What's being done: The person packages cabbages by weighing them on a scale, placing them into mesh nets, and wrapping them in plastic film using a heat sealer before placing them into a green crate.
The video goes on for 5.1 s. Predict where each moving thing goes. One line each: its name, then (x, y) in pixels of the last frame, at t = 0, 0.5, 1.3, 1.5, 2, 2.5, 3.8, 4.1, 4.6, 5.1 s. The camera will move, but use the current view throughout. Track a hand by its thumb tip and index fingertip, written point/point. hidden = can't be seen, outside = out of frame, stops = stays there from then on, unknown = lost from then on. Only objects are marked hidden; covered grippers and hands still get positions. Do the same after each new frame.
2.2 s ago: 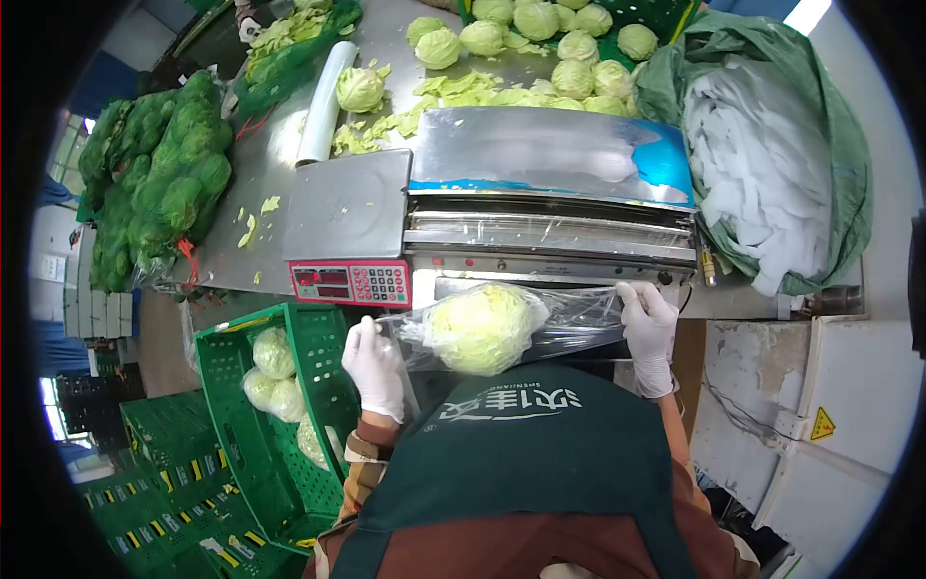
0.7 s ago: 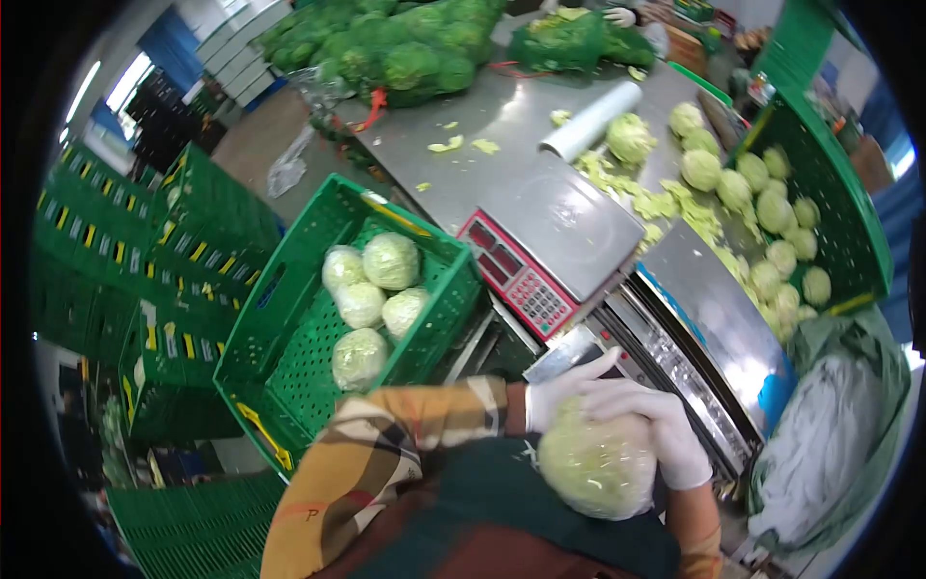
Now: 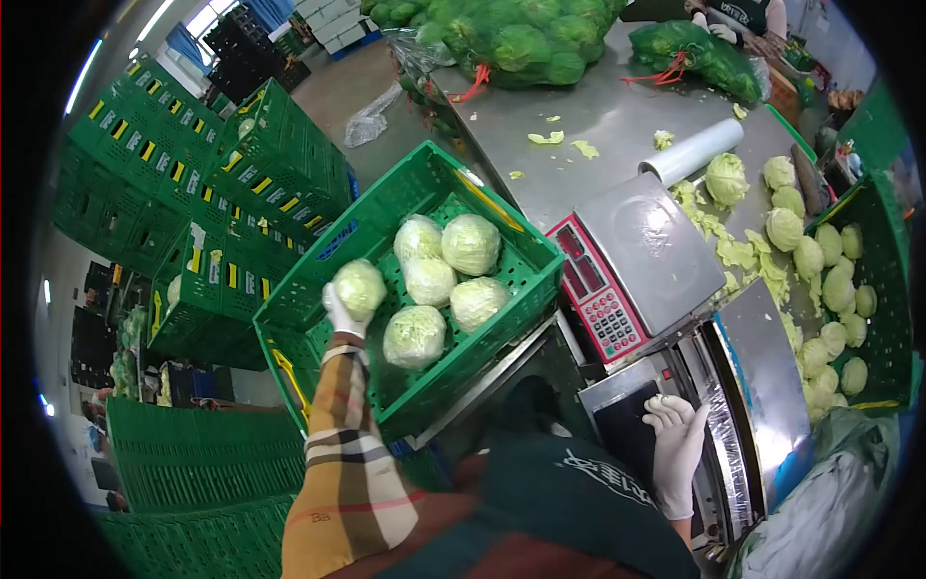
film-wrapped cabbage: (359, 287) (378, 297) stops
large pale green cabbage: (726, 178) (726, 178) (727, 180) (744, 188) (770, 182) (751, 171) (654, 215) (654, 218) (665, 235) (662, 230)
left hand: (329, 281)/(350, 278) (495, 158)/(461, 138) (737, 170)/(720, 166) (696, 144)/(687, 147) (771, 192)/(755, 145) (765, 176)/(744, 151) (668, 223)/(648, 194) (666, 239)/(647, 181) (681, 244)/(642, 208) (750, 430)/(757, 394)
right hand: (710, 404)/(667, 399) (720, 419)/(689, 415) (787, 422)/(778, 416) (775, 418)/(767, 413) (785, 455)/(780, 450) (791, 458)/(784, 450) (796, 534)/(797, 548) (798, 540)/(796, 544) (798, 548)/(805, 532) (747, 418)/(757, 401)

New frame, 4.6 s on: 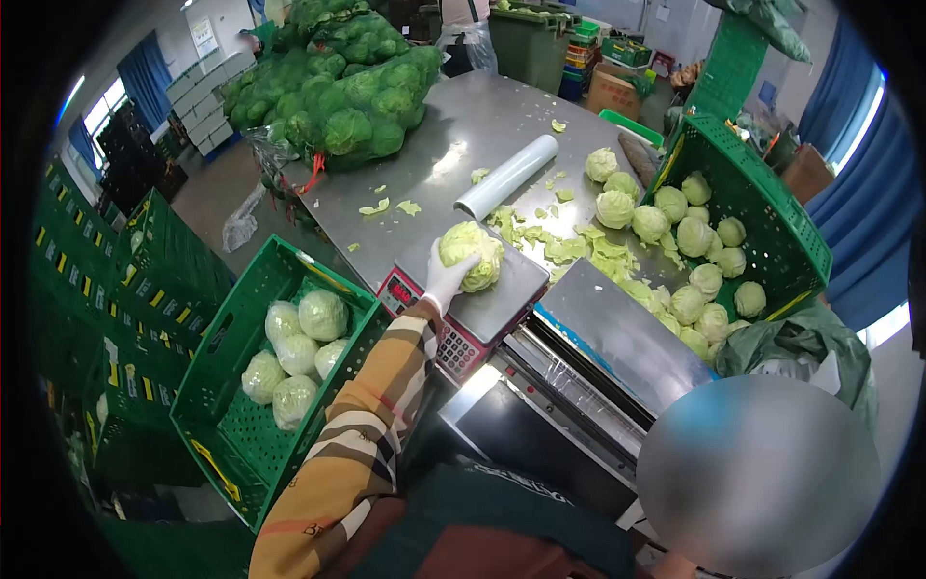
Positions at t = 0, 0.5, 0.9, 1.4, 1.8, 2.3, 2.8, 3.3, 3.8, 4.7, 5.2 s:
large pale green cabbage: (470, 256) (467, 253) (467, 253) (467, 253) (467, 253) (467, 253) (467, 253) (465, 254) (470, 260) (568, 384) (678, 379)
white foam mesh net: hidden (545, 456) (523, 388) (537, 374) (477, 329) (451, 275) (510, 285) (468, 257) (469, 325) (569, 385) (664, 373)
left hand: (476, 257)/(443, 240) (580, 382)/(581, 350) (514, 358)/(542, 351) (489, 356)/(507, 372) (424, 291)/(432, 304) (379, 258)/(401, 259) (438, 293)/(443, 303) (438, 250)/(436, 242) (425, 267)/(463, 252) (556, 329)/(587, 344) (644, 331)/(651, 336)
right hand: (761, 463)/(761, 447) (565, 372)/(570, 354) (580, 348)/(570, 348) (570, 359)/(565, 355) (523, 306)/(527, 319) (476, 246)/(477, 254) (557, 230)/(535, 244) (484, 216)/(478, 220) (469, 295)/(458, 301) (644, 318)/(633, 322) (721, 389)/(694, 366)

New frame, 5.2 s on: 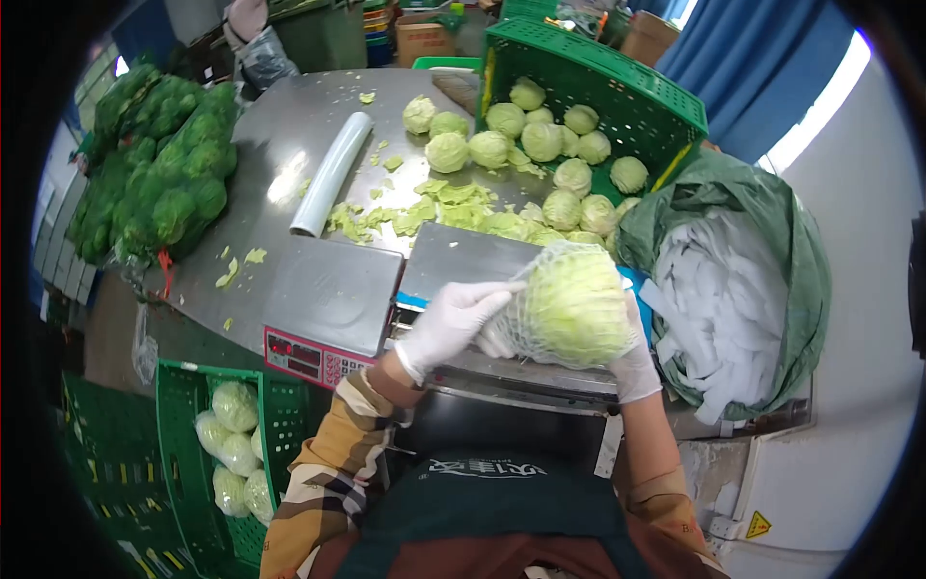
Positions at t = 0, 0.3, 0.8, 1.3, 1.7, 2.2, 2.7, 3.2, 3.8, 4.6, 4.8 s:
large pale green cabbage: (576, 305) (583, 282) (550, 284) (554, 287) (554, 287) (554, 287) (554, 289) (504, 440) (495, 439) (408, 441) (387, 435)
white foam mesh net: (557, 305) (574, 284) (552, 286) (556, 289) (556, 289) (556, 289) (554, 289) (503, 444) (497, 440) (411, 441) (387, 435)
clear plastic film sheet: hidden hidden hidden (531, 353) (540, 355) (611, 385) (555, 294) (523, 421) (511, 439) (421, 441) (389, 437)
left hand: (500, 286)/(516, 282) (534, 271)/(529, 242) (534, 291)/(527, 264) (425, 325)/(438, 289) (447, 338)/(464, 327) (427, 370)/(452, 341) (534, 319)/(537, 238) (494, 395)/(511, 431) (408, 442)/(412, 449) (342, 409)/(348, 416) (362, 399)/(368, 404)
right hand: (629, 293)/(589, 280) (620, 288)/(593, 265) (598, 278)/(587, 277) (641, 369)/(642, 335) (629, 378)/(618, 364) (756, 395)/(741, 388) (582, 339)/(591, 266) (566, 408)/(522, 447) (599, 447)/(590, 449) (485, 404)/(492, 406) (418, 406)/(421, 398)

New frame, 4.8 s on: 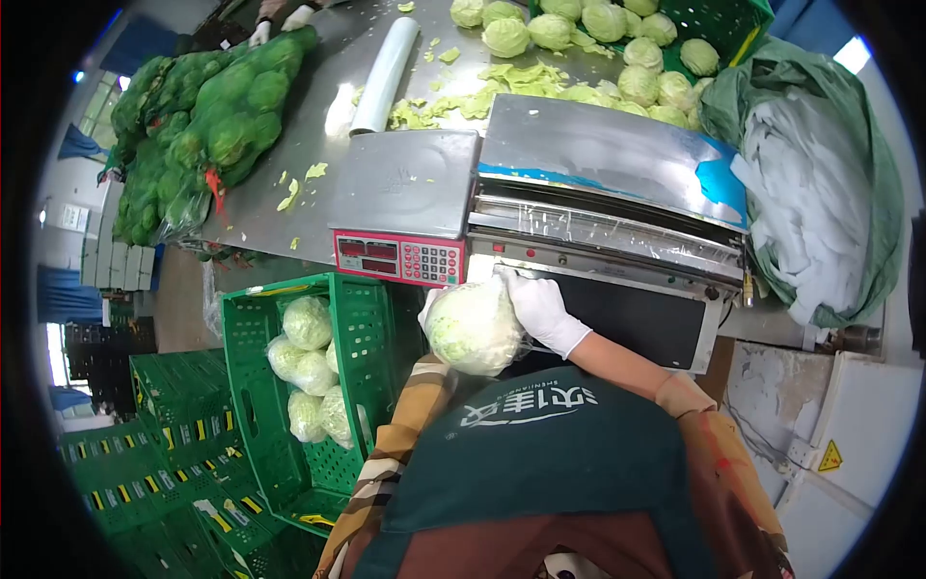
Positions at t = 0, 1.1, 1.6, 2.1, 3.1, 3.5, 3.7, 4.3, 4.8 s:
large pale green cabbage: (473, 327) (624, 426) (585, 405) (286, 411) (354, 472) stops
pale green cabbage: (505, 38) (505, 38) (505, 38) (505, 38) (505, 38) (505, 38) (505, 38) (434, 58) (402, 154)
white foam mesh net: (473, 327) (623, 430) (587, 408) (286, 411) (354, 472) stops
clear plastic film sheet: (476, 329) (636, 423) (579, 409) (280, 415) (354, 472) stops
left hand: (446, 288)/(452, 294) (583, 375)/(617, 314) (520, 370)/(576, 273) (295, 418)/(312, 371) (262, 340)/(244, 333) (473, 59)/(434, 35) (518, 42)/(474, 8) (452, 60)/(426, 33) (415, 154)/(363, 120)
right hand: (509, 287)/(511, 278) (480, 331)/(482, 302) (571, 364)/(506, 357) (558, 138)/(522, 145) (607, 173)/(581, 180) (715, 186)/(697, 185) (765, 206)/(751, 203) (777, 174)/(779, 162) (818, 142)/(819, 129)

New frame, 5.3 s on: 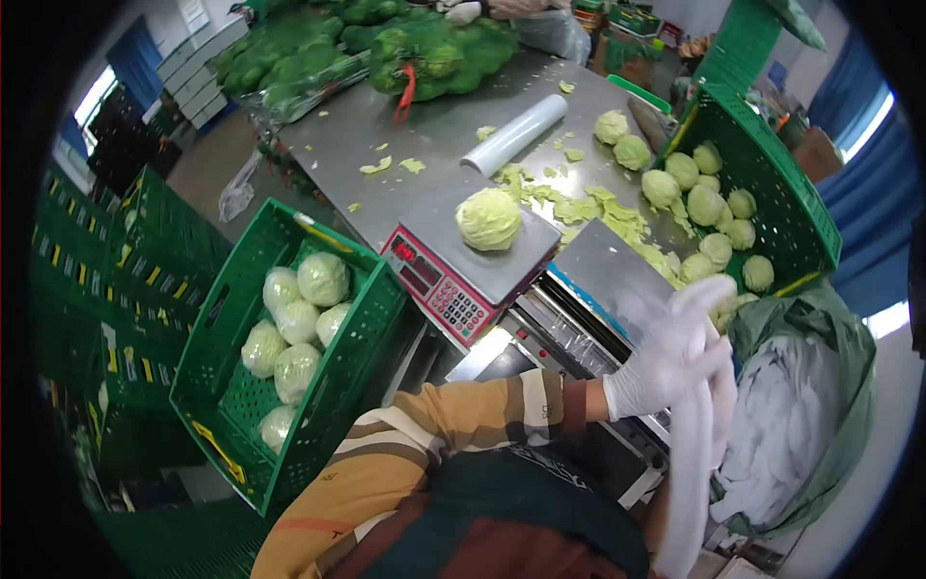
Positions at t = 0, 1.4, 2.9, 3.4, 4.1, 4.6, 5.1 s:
pale green cabbage: (489, 220) (489, 220) (492, 253) (496, 283) (471, 220) (490, 223) (490, 223)
white foam mesh net: (692, 420) (545, 337) (472, 295) (504, 297) (471, 219) (492, 222) (492, 222)
white foam mesh net: hidden hidden hidden hidden hidden (805, 377) (685, 381)
left hand: (723, 355)/(722, 281) (445, 301)/(485, 304) (485, 272)/(496, 251) (484, 286)/(501, 263) (437, 208)/(448, 213) (553, 204)/(546, 180) (723, 303)/(729, 312)
right hand: (701, 340)/(689, 309) (567, 334)/(550, 352) (519, 274)/(509, 301) (557, 254)/(544, 270) (755, 418)/(766, 408) (836, 404)/(840, 388) (736, 328)/(738, 325)

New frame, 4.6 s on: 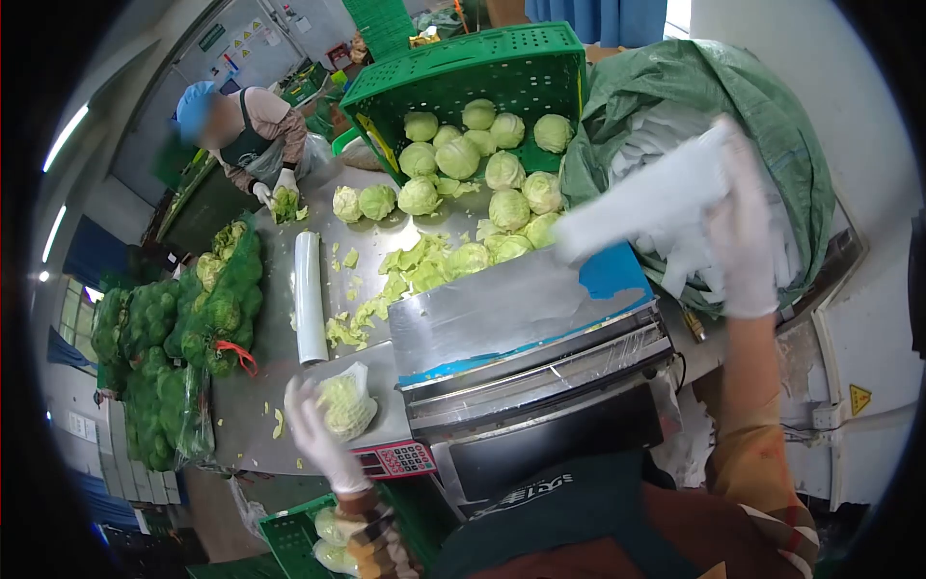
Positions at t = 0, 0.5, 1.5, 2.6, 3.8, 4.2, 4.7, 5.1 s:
pale green cabbage: (344, 405) (344, 405) (344, 405) (344, 405) (426, 336) (515, 317) (462, 297) (486, 307)
pale green cabbage: (509, 208) (509, 208) (506, 206) (506, 309) (536, 252) (514, 257) (534, 268) (554, 277)
white foam mesh net: (347, 404) (347, 404) (347, 404) (347, 404) (440, 334) (521, 317) (459, 294) (483, 305)
white foam mesh net: (648, 195) (532, 377) (489, 188) (513, 303) (541, 263) (518, 260) (536, 276) (554, 286)
left hand: (316, 398)/(303, 380) (480, 289)/(507, 269) (482, 192)/(506, 192) (492, 295)/(496, 268) (449, 365)/(397, 317) (542, 346)/(502, 298) (473, 329)/(432, 280) (490, 308)/(458, 280)
right hand: (711, 166)/(697, 143) (524, 277)/(524, 269) (489, 151)/(500, 159) (525, 264)/(518, 262) (522, 264)/(533, 227) (506, 266)/(513, 231) (533, 288)/(531, 240) (536, 292)/(564, 248)

